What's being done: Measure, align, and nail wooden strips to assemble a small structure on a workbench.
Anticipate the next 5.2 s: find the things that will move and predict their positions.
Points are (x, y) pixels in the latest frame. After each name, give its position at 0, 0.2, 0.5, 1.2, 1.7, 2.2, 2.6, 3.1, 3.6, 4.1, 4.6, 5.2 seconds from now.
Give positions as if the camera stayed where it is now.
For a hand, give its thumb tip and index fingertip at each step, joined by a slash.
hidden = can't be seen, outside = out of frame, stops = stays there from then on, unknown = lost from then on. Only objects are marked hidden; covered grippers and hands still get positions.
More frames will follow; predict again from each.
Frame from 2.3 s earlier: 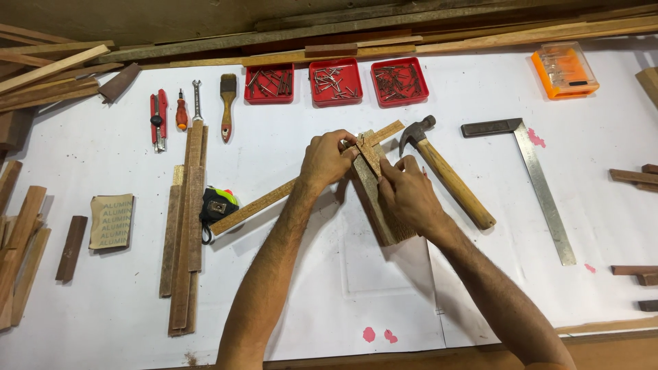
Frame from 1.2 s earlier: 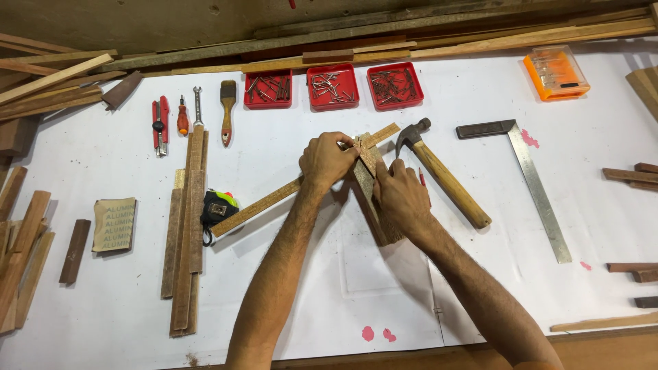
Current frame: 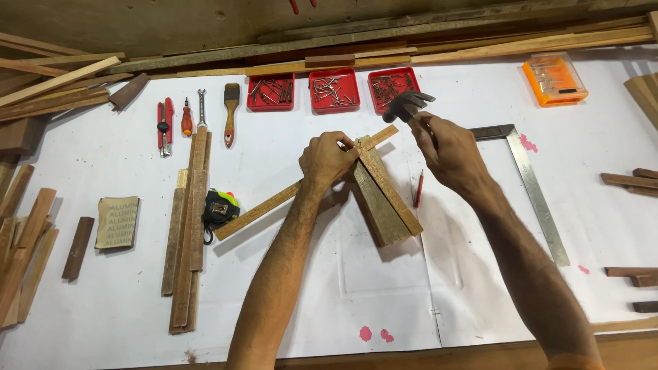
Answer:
T-shaped wooden strip assembly: (294, 189) (293, 190) (291, 191) (291, 192) (292, 190) (296, 192) (299, 172) (350, 132) (318, 110) (321, 93) (335, 105) (364, 115)
claw hammer: (430, 139) (409, 146) (408, 142) (405, 151) (409, 152) (423, 173) (440, 172) (449, 177) (431, 179) (428, 186) (435, 188) (433, 204)
left hand: (355, 150)/(351, 148) (356, 150)/(351, 149) (357, 151)/(351, 149) (358, 150)/(352, 147) (359, 150)/(352, 147) (361, 154)/(356, 148) (380, 157)/(377, 134) (377, 149)/(371, 115) (373, 152)/(378, 155) (378, 150)/(382, 150) (374, 149)/(379, 152) (387, 158)/(382, 146)
right hand: (417, 131)/(418, 127) (389, 137)/(391, 139) (389, 130)/(390, 127) (385, 139)/(389, 146) (388, 139)/(389, 143) (391, 161)/(409, 153) (417, 139)/(426, 140) (436, 142)/(448, 137) (421, 153)/(431, 154) (418, 157)/(426, 158) (416, 163)/(428, 164) (413, 180)/(425, 177)

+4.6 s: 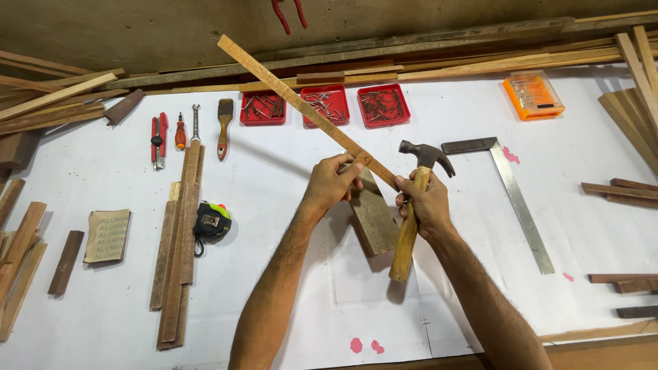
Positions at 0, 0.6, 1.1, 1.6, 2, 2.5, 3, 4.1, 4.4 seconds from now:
T-shaped wooden strip assembly: (323, 122) (350, 132) stops
claw hammer: (416, 200) (415, 216) (415, 215) (415, 213) (415, 213) (419, 204) (422, 188) (422, 200) (417, 198)
left hand: (359, 164)/(364, 166) (372, 173)/(367, 161) (371, 176)/(364, 164) (368, 173)/(364, 164) stops
right hand: (399, 178)/(410, 178) (396, 193)/(408, 190) (394, 194)/(398, 191) (394, 192)/(400, 186) (395, 193)/(401, 186) (404, 180)/(409, 175) (398, 167)/(401, 167) (393, 175)/(405, 173) (388, 182)/(400, 172)

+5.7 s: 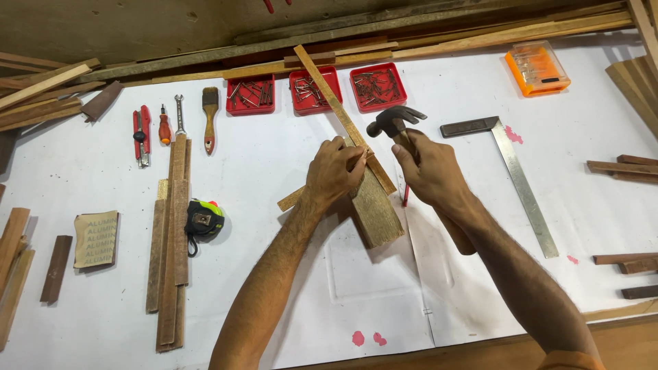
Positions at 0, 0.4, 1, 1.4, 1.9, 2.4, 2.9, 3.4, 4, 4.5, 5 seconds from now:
T-shaped wooden strip assembly: (345, 120) (345, 122) (343, 121) (344, 122) (343, 122) (344, 122) (348, 122) (349, 103) (359, 117) (331, 136) (325, 140)
claw hammer: (424, 173) (417, 180) (415, 181) (414, 185) (414, 185) (416, 184) (438, 178) (450, 182) (459, 194) stops
left hand: (363, 160)/(359, 152) (363, 161)/(360, 151) (362, 162)/(359, 151) (363, 163)/(359, 152) (363, 163)/(358, 152) (363, 163)/(358, 152) (366, 167)/(360, 146) (367, 166)/(360, 150) (374, 201)/(368, 186) (364, 224)/(360, 211) (362, 227)/(355, 215)
right hand: (396, 148)/(399, 147) (389, 158)/(394, 161) (391, 160)/(393, 161) (390, 166)/(393, 161) (388, 166)/(393, 165) (390, 163)/(396, 164) (408, 154)/(414, 150) (418, 167)/(428, 155) (394, 199)/(384, 183) (384, 218)/(376, 199) (380, 216)/(370, 209)

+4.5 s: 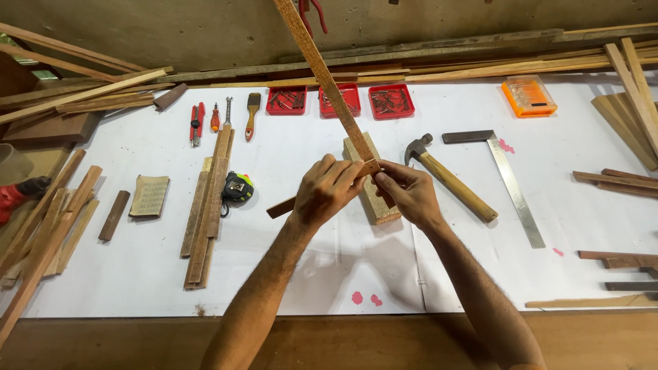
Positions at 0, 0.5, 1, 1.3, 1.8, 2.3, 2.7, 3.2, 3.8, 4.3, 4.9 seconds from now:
T-shaped wooden strip assembly: (343, 113) (339, 115) (344, 105) (320, 115) (288, 144) (299, 147) (324, 148) (327, 146) (327, 153) stops
thick wooden block: (373, 193) (373, 193) (373, 193) (373, 193) (362, 167) (390, 155) (437, 158) (427, 155) (469, 115) (491, 111) (514, 115)
left hand: (363, 177)/(359, 161) (361, 179)/(355, 165) (349, 192)/(340, 164) (324, 187)/(313, 186) (300, 186)/(290, 188) (320, 189)/(309, 181) (349, 191)/(335, 177) (365, 179)/(358, 155) (424, 156)/(422, 143) (463, 140)/(461, 124) (454, 125)/(451, 113)
right hand: (380, 176)/(375, 164) (376, 171)/(369, 169) (379, 166)/(373, 163) (357, 162)/(352, 162) (343, 197)/(357, 159) (383, 182)/(396, 147) (434, 182)/(447, 150) (429, 179)/(440, 144) (470, 132)/(479, 105) (499, 126)/(502, 106) (519, 131)/(522, 115)

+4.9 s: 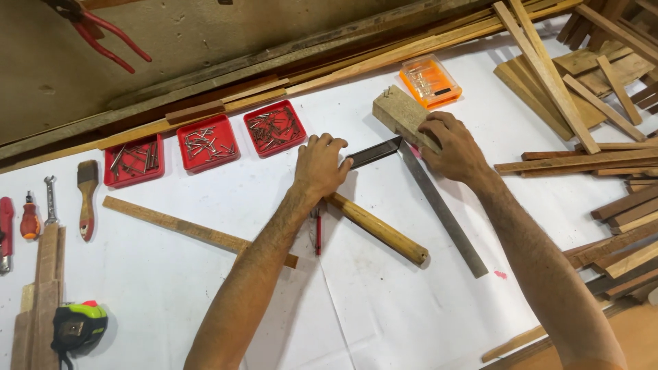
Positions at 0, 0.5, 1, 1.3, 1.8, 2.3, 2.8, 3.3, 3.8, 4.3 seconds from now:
T-shaped wooden strip assembly: (206, 234) (206, 234) (206, 234) (206, 234) (205, 241) (208, 249) (205, 251) (203, 244) stops
metal try square: (432, 193) (420, 183) (426, 192) (418, 195) (333, 242) (382, 209) (389, 190) (390, 195) (369, 191) (369, 191)
red pencil: (318, 232) (318, 232) (327, 225) (336, 233) (338, 244) (338, 244) (338, 244) (338, 244) (340, 241) (323, 239)
left hand: (351, 162)/(344, 146) (328, 228)/(311, 226) (327, 239)/(315, 239) (338, 246)/(322, 246) (247, 293)/(227, 281) (249, 304)/(232, 304) (253, 292)/(238, 292) (332, 242)/(320, 230) (327, 233)/(321, 211) (195, 290)/(181, 269)
right hand: (423, 150)/(421, 130) (410, 191)/(428, 193) (418, 185)/(429, 180) (406, 183)/(414, 175) (326, 231)/(330, 226) (365, 208)/(376, 188) (374, 189)/(384, 169) (375, 191)/(386, 178) (347, 229)/(340, 222) (317, 254)/(314, 251)

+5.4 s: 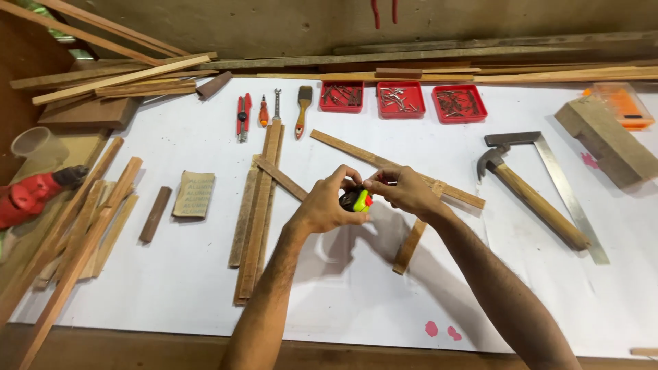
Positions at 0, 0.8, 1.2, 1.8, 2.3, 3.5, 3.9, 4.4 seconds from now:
red pencil: hidden hidden (286, 196) (262, 202) (265, 223) hidden hidden hidden
black and neon green tape measure: (356, 200) (261, 203) (230, 209) (224, 209) (250, 213) (415, 173) (418, 166) (411, 169)
short brown wooden strip: (283, 180) (283, 184) (267, 189) (246, 216) hidden (268, 207) stops
left hand: (368, 218)/(358, 180) (276, 207)/(271, 197) (243, 211)/(245, 204) (233, 209)/(235, 199) (260, 212)/(264, 205) (427, 183)/(423, 182) (428, 170)/(426, 163) (420, 169)/(419, 169)
right hand: (366, 183)/(370, 190) (305, 203)/(313, 188) (272, 210)/(286, 206) (241, 215)/(256, 220) (277, 204)/(281, 212) (481, 176)/(481, 186) (498, 191)/(502, 205) (486, 196)/(485, 202)

